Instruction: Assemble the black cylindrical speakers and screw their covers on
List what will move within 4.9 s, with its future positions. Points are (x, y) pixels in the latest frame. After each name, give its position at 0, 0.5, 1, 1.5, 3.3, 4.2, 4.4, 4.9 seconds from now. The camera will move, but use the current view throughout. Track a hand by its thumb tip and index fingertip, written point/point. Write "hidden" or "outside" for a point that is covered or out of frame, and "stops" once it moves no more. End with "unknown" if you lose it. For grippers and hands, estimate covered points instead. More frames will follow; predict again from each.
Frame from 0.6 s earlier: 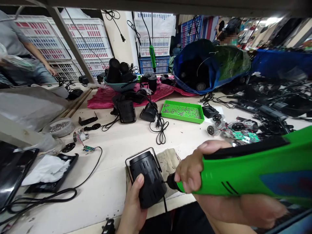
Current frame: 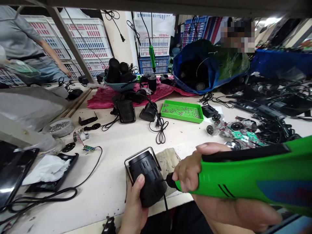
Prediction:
green electric screwdriver: (251, 174) (248, 167) (233, 152) (256, 152) (163, 99) stops
black speaker body with cord: (146, 179) (144, 178) (148, 181) (149, 183) (146, 161) (148, 174) (150, 175) (152, 177)
black curved speaker cover: (149, 177) (147, 177) (151, 180) (152, 183) (145, 160) (147, 173) (150, 174) (150, 177)
left hand: (142, 172)/(147, 168) (138, 173)/(144, 169) (145, 174)/(141, 164) (145, 176)/(140, 165) (128, 158)/(143, 151) (131, 163)/(155, 155) (135, 163)/(150, 155) (134, 165)/(149, 157)

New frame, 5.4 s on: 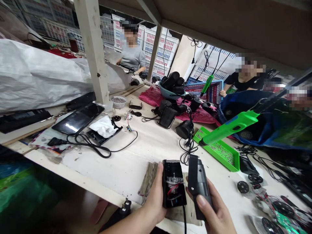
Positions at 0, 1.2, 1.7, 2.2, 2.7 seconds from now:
black speaker body with cord: (174, 185) (168, 182) (167, 180) (168, 181) (169, 186)
black curved speaker cover: (198, 185) (219, 187) (220, 187) (215, 176) (215, 176)
left hand: (162, 163)/(182, 171) (157, 162)/(175, 168) (157, 163)/(174, 167) (157, 162)/(173, 166) (157, 162)/(174, 170)
right hand: (197, 191)/(199, 175) (208, 188)/(224, 181) (210, 186)/(226, 183) (231, 194)/(237, 187) (228, 202)/(236, 194)

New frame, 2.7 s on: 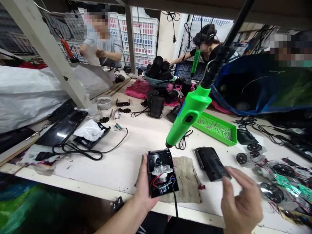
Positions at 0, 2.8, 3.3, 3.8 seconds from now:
black speaker body with cord: (162, 173) (158, 167) (161, 173) (164, 180)
white tissue: (89, 131) (89, 131) (84, 128) (148, 149)
left hand: (147, 153)/(166, 157) (142, 149)/(154, 143) unknown
right hand: (221, 177)/(227, 167) (146, 156)/(143, 151) (90, 132)/(90, 132) (167, 152)/(161, 154)

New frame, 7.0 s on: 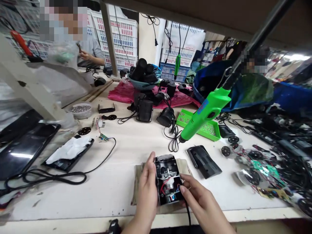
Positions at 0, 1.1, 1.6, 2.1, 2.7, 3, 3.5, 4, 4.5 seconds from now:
right hand: (181, 186)/(174, 178) (183, 180)/(178, 182) (179, 178)/(178, 182) (191, 177)/(187, 176) (181, 179)/(182, 185) (183, 177)/(182, 184) (180, 179)/(181, 184) (181, 180)/(182, 185) (180, 178)/(178, 185)

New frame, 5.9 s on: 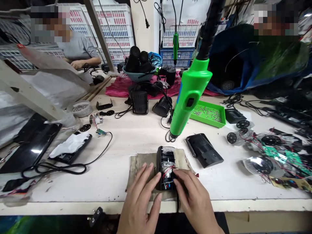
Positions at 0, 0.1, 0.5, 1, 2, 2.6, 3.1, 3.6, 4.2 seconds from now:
black speaker body with cord: (167, 168) (166, 168) (164, 167) (162, 165) (159, 165) (160, 165) (160, 168) (162, 168) (163, 169)
left hand: (156, 193)/(160, 173) (158, 192)/(162, 173) (156, 188)/(162, 180) (147, 188)/(163, 188) (151, 179)/(148, 162) (155, 177)/(151, 156) (156, 174)/(151, 156) (155, 175)/(150, 156) (156, 178)/(154, 157)
right hand: (177, 182)/(173, 172) (177, 182)/(171, 172) (176, 183)/(169, 176) (173, 178)/(171, 170) (159, 174)/(156, 176) (160, 181)/(160, 182) (172, 174)/(167, 172) (185, 173)/(179, 168) (177, 169)/(173, 179)

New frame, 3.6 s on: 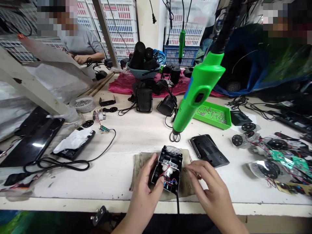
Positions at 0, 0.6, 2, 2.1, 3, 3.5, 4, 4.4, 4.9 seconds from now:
black speaker body with cord: (168, 168) (168, 169) (158, 171) (159, 170) (161, 170) (168, 163) stops
left hand: (160, 175)/(155, 155) (161, 178)/(159, 156) (137, 159)/(155, 156) (138, 159)/(155, 155) (144, 157)/(155, 154) (168, 194)/(176, 186) (164, 183)/(172, 180) (170, 182)/(176, 178) (165, 183)/(174, 180)
right hand: (192, 174)/(186, 169) (183, 170)/(179, 179) (183, 196)/(182, 185) (182, 195)/(181, 185) (180, 187)/(177, 175) (185, 183)/(183, 172) (197, 188)/(192, 181) (186, 181)/(182, 178) (182, 179)/(179, 178)

